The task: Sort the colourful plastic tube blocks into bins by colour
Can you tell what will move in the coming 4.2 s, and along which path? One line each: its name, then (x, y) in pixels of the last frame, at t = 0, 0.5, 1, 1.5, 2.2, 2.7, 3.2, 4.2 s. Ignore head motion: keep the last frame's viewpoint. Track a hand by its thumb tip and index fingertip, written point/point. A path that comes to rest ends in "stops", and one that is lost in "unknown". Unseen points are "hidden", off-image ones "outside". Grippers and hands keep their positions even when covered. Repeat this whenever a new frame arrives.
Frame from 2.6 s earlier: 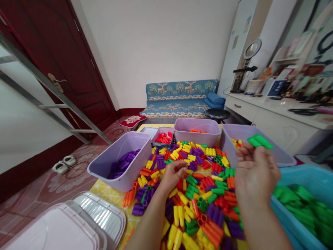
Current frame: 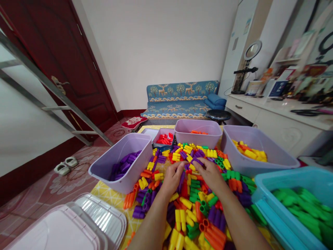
pile of mixed-colour tube blocks: (193, 193) (193, 193) (193, 193) (193, 193) (192, 187) (199, 193) (188, 176) (186, 173)
left hand: (184, 164)/(189, 163) (192, 176)/(192, 169) (190, 180)/(190, 172) (184, 173)/(183, 163) (183, 168)/(184, 165) (183, 163)/(185, 159) (160, 239)/(150, 208) (163, 183)/(162, 169)
right hand: (193, 162)/(191, 163) (192, 164)/(193, 165) (193, 170)/(192, 168) (198, 174)/(196, 174) (185, 244)/(176, 221) outside (189, 195)/(185, 184) (197, 186)/(198, 164)

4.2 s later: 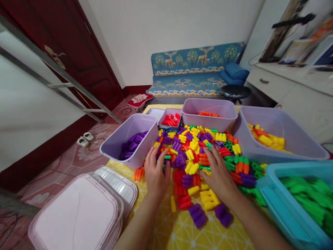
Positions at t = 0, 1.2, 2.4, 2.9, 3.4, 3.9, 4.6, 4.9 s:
pile of mixed-colour tube blocks: (191, 158) (205, 159) (193, 161) (194, 165) stops
purple tube block: hidden hidden hidden (201, 157) (199, 160) (190, 156) hidden hidden
left hand: (169, 165)/(168, 153) (192, 163)/(188, 150) (190, 164)/(192, 153) (190, 163)/(191, 153) (192, 164)/(192, 155) (186, 160)/(188, 155) (157, 140)/(166, 138) (185, 165)/(188, 151)
right hand: (202, 169)/(205, 150) (223, 175)/(242, 162) (198, 160)/(195, 146) (199, 159)/(200, 153) (200, 161)/(199, 156) (200, 162)/(199, 154) (201, 161)/(198, 156) (200, 160)/(197, 156)

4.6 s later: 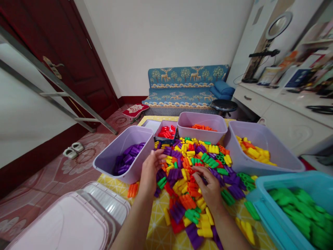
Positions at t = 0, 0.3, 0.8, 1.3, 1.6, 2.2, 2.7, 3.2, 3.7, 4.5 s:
bunch of purple tube blocks: hidden (180, 174) (183, 169) (180, 173) (179, 172) (179, 175) (175, 172) (177, 172) (176, 166) (179, 165)
left hand: (154, 154)/(162, 152) (180, 179)/(184, 164) (188, 172)/(189, 162) (185, 172)/(189, 168) (182, 171)/(186, 168) (188, 174)/(188, 169) (182, 169)/(182, 165) (185, 170)/(186, 164) (178, 170)/(177, 156) (183, 170)/(179, 163)

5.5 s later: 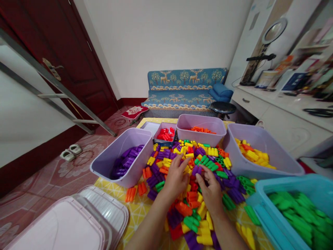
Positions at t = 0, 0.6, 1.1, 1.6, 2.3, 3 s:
purple tube block: (197, 171) (196, 171) (195, 172) (190, 181) (175, 163) hidden
purple tube block: hidden (179, 171) (180, 169) (183, 177) (171, 161) hidden
left hand: (186, 174)/(191, 159) (180, 172)/(182, 169) (180, 167)/(179, 164) (189, 175)/(190, 173) (174, 164)/(171, 160) (138, 152)/(140, 142)
right hand: (197, 175)/(199, 166) (196, 175)/(196, 170) (195, 177)/(195, 171) (198, 177)/(197, 173) (196, 177)/(192, 172) (196, 176)/(192, 173)

